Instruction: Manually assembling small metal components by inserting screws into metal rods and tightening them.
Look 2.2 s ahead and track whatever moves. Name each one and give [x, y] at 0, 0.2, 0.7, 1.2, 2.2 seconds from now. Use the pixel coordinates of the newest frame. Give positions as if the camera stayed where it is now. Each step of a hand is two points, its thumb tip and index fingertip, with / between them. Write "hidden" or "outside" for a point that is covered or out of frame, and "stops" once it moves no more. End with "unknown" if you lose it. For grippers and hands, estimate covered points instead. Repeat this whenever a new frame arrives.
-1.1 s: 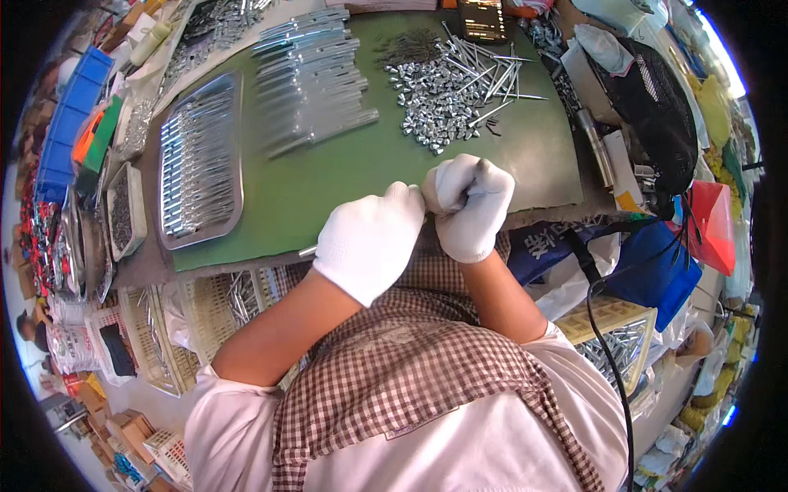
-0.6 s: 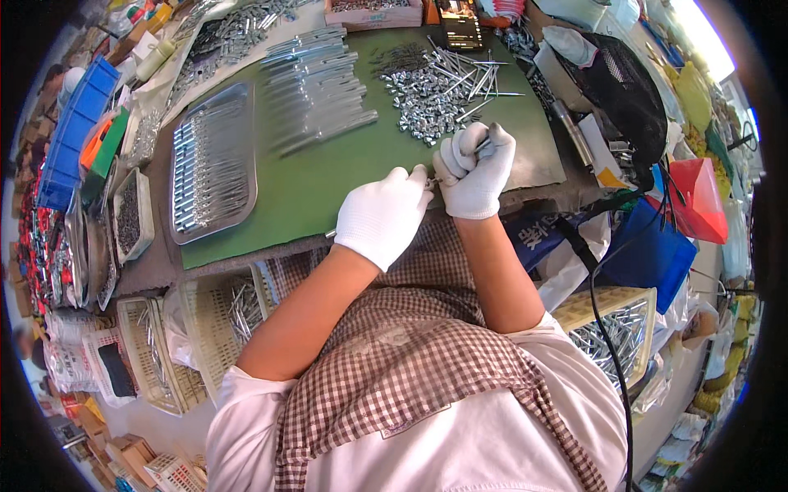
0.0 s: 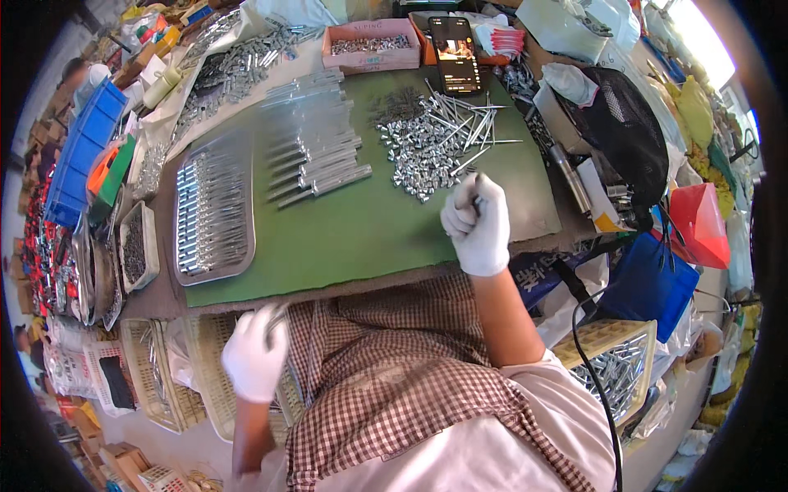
shiny metal rod handle: [329, 184] [329, 184] [337, 186] [381, 238] [384, 243]
small metal screwdriver tool: [475, 200] [470, 206] [456, 221] [429, 224] [438, 226]
left hand: [279, 326]/[271, 309] [230, 343]/[222, 328] [349, 188]/[345, 174] [382, 255]/[380, 225] [383, 253]/[390, 229]
right hand: [483, 178]/[469, 207] [461, 194]/[446, 197] [455, 187]/[430, 180] [414, 229]/[403, 225] [417, 235]/[421, 226]

